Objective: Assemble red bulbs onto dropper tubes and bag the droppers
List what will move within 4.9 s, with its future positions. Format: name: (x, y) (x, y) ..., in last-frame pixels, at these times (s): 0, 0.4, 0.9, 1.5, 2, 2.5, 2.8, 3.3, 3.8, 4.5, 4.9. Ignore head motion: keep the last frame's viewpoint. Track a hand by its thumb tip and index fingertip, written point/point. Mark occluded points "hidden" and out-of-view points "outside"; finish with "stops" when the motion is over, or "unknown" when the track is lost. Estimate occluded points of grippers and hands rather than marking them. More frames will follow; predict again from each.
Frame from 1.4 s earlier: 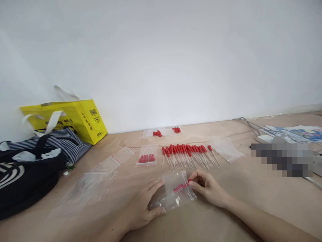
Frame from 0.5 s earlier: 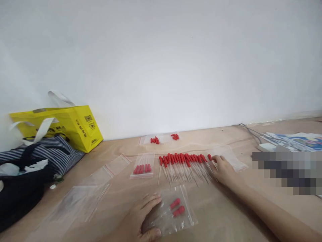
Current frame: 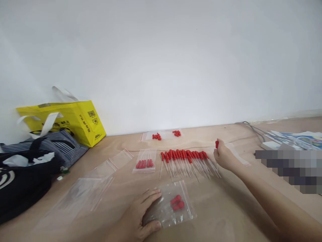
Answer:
red-bulb dropper: (217, 146) (200, 179) (176, 194) (166, 202) (167, 202) (168, 202) (168, 203) hidden hidden hidden hidden
red-bulb dropper: hidden hidden hidden (210, 160) (210, 160) (199, 175) (192, 178) (175, 190) (177, 187) (171, 191) (168, 194)
right hand: (213, 150)/(215, 142) (202, 174)/(204, 168) (184, 186)/(185, 179) (207, 156)/(207, 153) (207, 157)/(207, 152) (200, 170)/(202, 161) (195, 171)/(199, 170) (181, 188)/(177, 185) (185, 185)/(185, 183) unknown

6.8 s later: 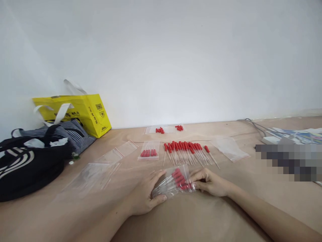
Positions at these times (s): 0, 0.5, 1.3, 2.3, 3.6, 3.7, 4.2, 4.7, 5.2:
clear zip bag with droppers: (174, 182) (175, 183) (161, 186) (162, 169) (161, 166) stops
left hand: (163, 198)/(165, 173) (161, 199)/(166, 173) (156, 189)/(158, 172) (154, 182)/(158, 181) (159, 177)/(161, 178) (160, 177)/(162, 179) (150, 178)/(154, 177) (151, 178)/(156, 179) (148, 177)/(152, 177)
right hand: (191, 188)/(187, 191) (187, 190)/(189, 189) (184, 190)/(179, 184) (176, 175)/(174, 177) (166, 177)/(167, 177) (165, 177)/(166, 177) (171, 174)/(170, 175) (162, 176)/(164, 179) (177, 172)/(176, 175)

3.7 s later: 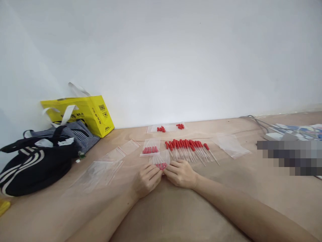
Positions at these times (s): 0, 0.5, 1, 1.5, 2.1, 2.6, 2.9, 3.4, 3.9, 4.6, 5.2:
clear zip bag with droppers: (160, 161) (162, 162) (162, 162) (162, 162) (148, 166) (156, 146) stops
clear zip bag: (129, 147) (129, 147) (129, 147) (129, 147) (129, 147) (129, 147) (130, 146) (126, 141) (166, 185) (175, 189) (174, 188)
red-bulb dropper: (211, 153) (211, 153) (211, 153) (211, 153) (211, 153) (211, 153) (211, 153) (211, 153) (208, 151) (202, 158) (196, 166)
left hand: (161, 174)/(163, 175) (151, 174)/(155, 173) (152, 174)/(157, 176) (150, 174)/(153, 174) (147, 164)/(147, 157) (151, 144)/(148, 140) (138, 150)/(133, 152) (132, 144)/(132, 145) (177, 200)/(176, 196) (184, 209)/(184, 180) (183, 208)/(181, 177)
right hand: (166, 174)/(167, 174) (171, 170)/(171, 171) (163, 173)/(164, 175) (177, 169)/(176, 171) (180, 184)/(178, 182) (185, 180)/(184, 180) (185, 179)/(183, 180) (184, 179)/(183, 179) (207, 146)/(209, 146) unknown

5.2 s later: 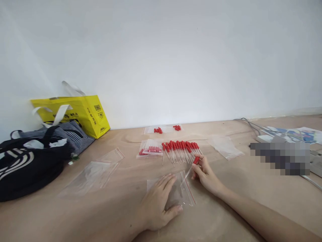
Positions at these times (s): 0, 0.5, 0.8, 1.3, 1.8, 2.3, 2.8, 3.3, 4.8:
red-bulb dropper: (192, 167) (179, 192) (174, 197) (174, 196) (173, 197) (174, 195) (175, 193) (175, 192) (174, 190)
red-bulb dropper: (164, 153) (164, 153) (164, 153) (164, 153) (164, 150) (174, 151) (196, 168) (202, 169) (172, 186)
left hand: (179, 210)/(178, 178) (178, 205)/(176, 176) (178, 203)/(176, 175) (163, 212)/(166, 180) (163, 213)/(167, 181) (165, 211)/(169, 181) (169, 207)/(172, 181) (169, 207)/(171, 181) (170, 204)/(173, 178)
right hand: (193, 162)/(194, 158) (187, 187)/(185, 185) (186, 193)/(185, 194) (178, 163)/(179, 167) (165, 157)/(166, 158) (183, 149)/(184, 153) (198, 158)/(197, 160) (203, 169)/(202, 174) (185, 169)/(185, 173)

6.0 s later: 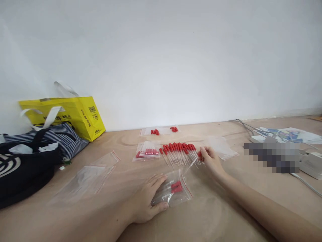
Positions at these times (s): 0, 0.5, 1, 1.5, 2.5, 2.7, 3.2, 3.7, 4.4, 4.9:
red-bulb dropper: (195, 161) (170, 184) (168, 184) hidden hidden hidden hidden hidden hidden hidden
red-bulb dropper: hidden (197, 153) (193, 152) (192, 149) (176, 190) (179, 187) (174, 193) (171, 195) stops
red-bulb dropper: hidden hidden hidden hidden hidden hidden hidden (197, 153) (196, 151) (196, 167)
right hand: (201, 146)/(200, 151) (180, 177)/(180, 181) (186, 148)/(186, 146) (190, 139)/(190, 140) (185, 187)/(183, 191) (183, 183)/(186, 191) (185, 189)/(186, 198) unknown

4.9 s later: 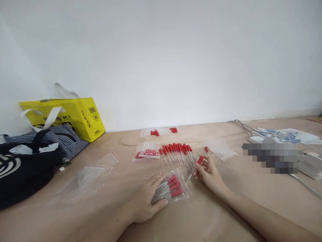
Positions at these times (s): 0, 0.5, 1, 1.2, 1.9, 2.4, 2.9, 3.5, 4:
clear zip bag: (169, 188) (169, 187) (168, 187) (168, 187) (165, 191) (154, 177) (153, 172) stops
red-bulb dropper: (195, 168) (185, 182) (170, 188) (169, 188) hidden hidden hidden hidden hidden
right hand: (196, 162)/(199, 157) (191, 176)/(193, 177) (179, 185)/(180, 187) (181, 185)/(179, 191) (183, 177)/(180, 180) (171, 183)/(163, 175) (172, 179)/(168, 173) (169, 174)/(168, 174) (169, 176)/(166, 176)

